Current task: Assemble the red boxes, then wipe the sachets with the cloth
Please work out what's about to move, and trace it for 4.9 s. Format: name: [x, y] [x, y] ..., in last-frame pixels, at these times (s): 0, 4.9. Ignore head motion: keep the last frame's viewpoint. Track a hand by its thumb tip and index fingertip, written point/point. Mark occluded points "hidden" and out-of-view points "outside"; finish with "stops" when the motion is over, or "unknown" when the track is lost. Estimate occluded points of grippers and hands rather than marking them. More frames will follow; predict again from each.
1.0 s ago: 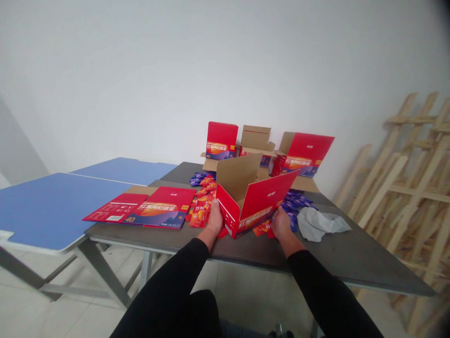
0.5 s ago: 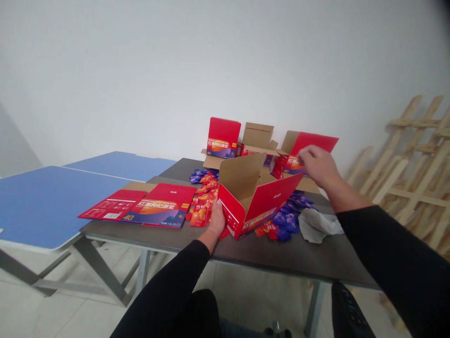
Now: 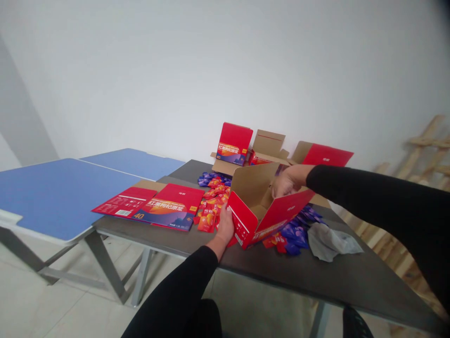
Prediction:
red cardboard box: [264, 205] [274, 203]
left hand: [228, 207]/[228, 203] [236, 192]/[246, 197]
right hand: [277, 212]/[281, 206] [291, 223]/[279, 214]

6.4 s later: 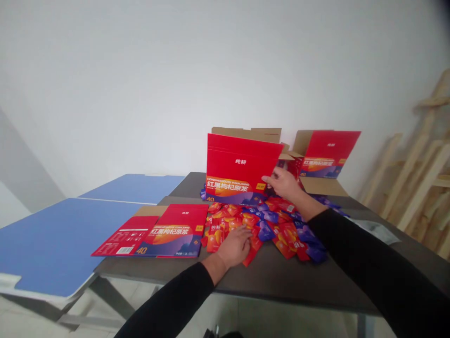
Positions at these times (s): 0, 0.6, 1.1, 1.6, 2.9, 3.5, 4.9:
red cardboard box: [240, 167] [195, 163] [190, 168] [193, 168] hidden [190, 167] [190, 167]
red cardboard box: [156, 232] [156, 232] [156, 232] [156, 232] [156, 232] [156, 232] [167, 214]
left hand: [248, 243]/[256, 238] [252, 251]/[260, 236] [243, 237]/[233, 216] [207, 209]/[204, 208] [204, 206]/[204, 212] [210, 205]/[210, 212] [230, 214]/[228, 216]
right hand: [259, 177]/[267, 180] [209, 171]/[216, 172] [205, 173]/[209, 174] [205, 168]/[208, 169] unknown

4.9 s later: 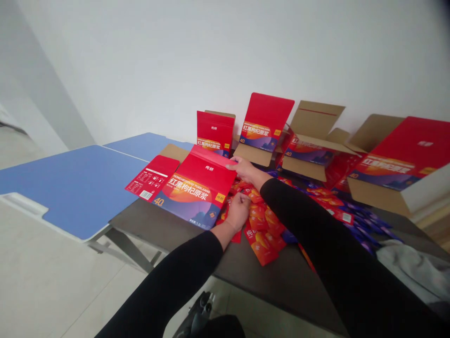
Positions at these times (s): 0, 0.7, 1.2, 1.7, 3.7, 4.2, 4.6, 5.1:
red cardboard box: [184, 183] [299, 162] [346, 212] [337, 219] [351, 221] [344, 234] [325, 217] [336, 217]
left hand: [251, 200]/[249, 201] [268, 233]/[263, 233] [256, 193]/[255, 197] [248, 182]/[248, 176] unknown
right hand: [222, 166]/[228, 163] [323, 145]/[335, 144] [381, 177]/[387, 176] [389, 189]/[395, 187] [385, 238]/[340, 213] [382, 232]/[335, 219] unknown

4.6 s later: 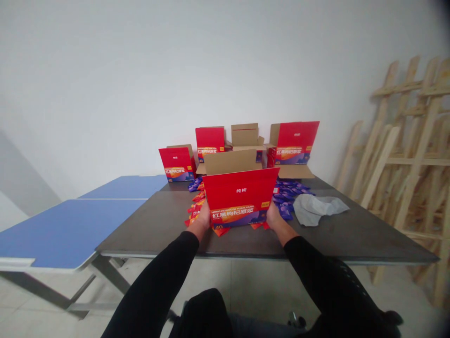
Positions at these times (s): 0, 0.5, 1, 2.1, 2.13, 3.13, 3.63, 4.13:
left hand: [217, 194]/[223, 193] [219, 193]/[225, 195] [216, 191]/[223, 193] [206, 201]/[210, 199] [207, 203]/[210, 200] [213, 203]/[207, 186] [214, 201]/[215, 197] [214, 212]/[216, 206]

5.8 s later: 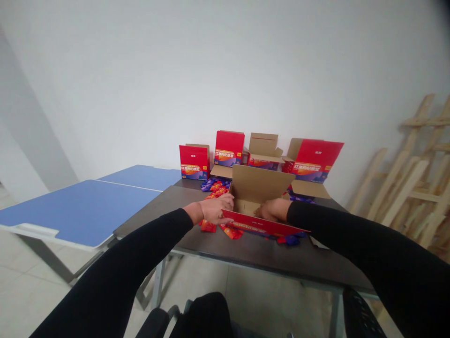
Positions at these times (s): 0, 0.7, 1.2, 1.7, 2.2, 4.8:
red cardboard box: [260, 204] [260, 203] [260, 200] [258, 186] [235, 148] [195, 132]
left hand: [232, 221]/[225, 223] [234, 215]/[238, 212] [231, 204]/[232, 187] [211, 204]/[213, 202] [215, 203]/[218, 200] [205, 193]/[206, 195]

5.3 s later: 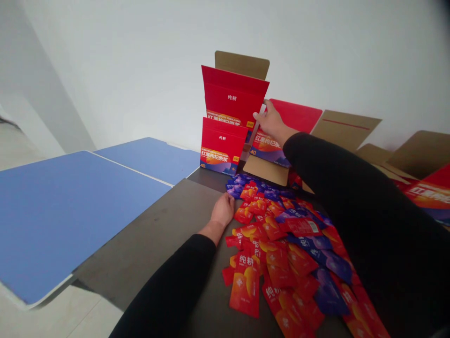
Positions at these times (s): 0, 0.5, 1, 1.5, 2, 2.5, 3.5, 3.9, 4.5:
pile of red and purple sachets: [285, 244] [285, 244] [285, 244] [285, 244] [285, 244] [302, 237] [296, 230] [299, 231] [291, 225]
left hand: [232, 199]/[234, 202] [230, 197]/[232, 201] [231, 203]/[231, 208] [235, 219]/[233, 219] [222, 225]/[220, 225] [282, 268]/[270, 251] [312, 306]/[309, 267] [345, 322]/[347, 285] [350, 324]/[352, 286]
right hand: [250, 113]/[256, 103] [280, 141]/[283, 136] [334, 202]/[333, 207] [353, 265]/[340, 259] [390, 309]/[371, 297] [408, 309]/[409, 296] [340, 279]/[346, 270] unknown

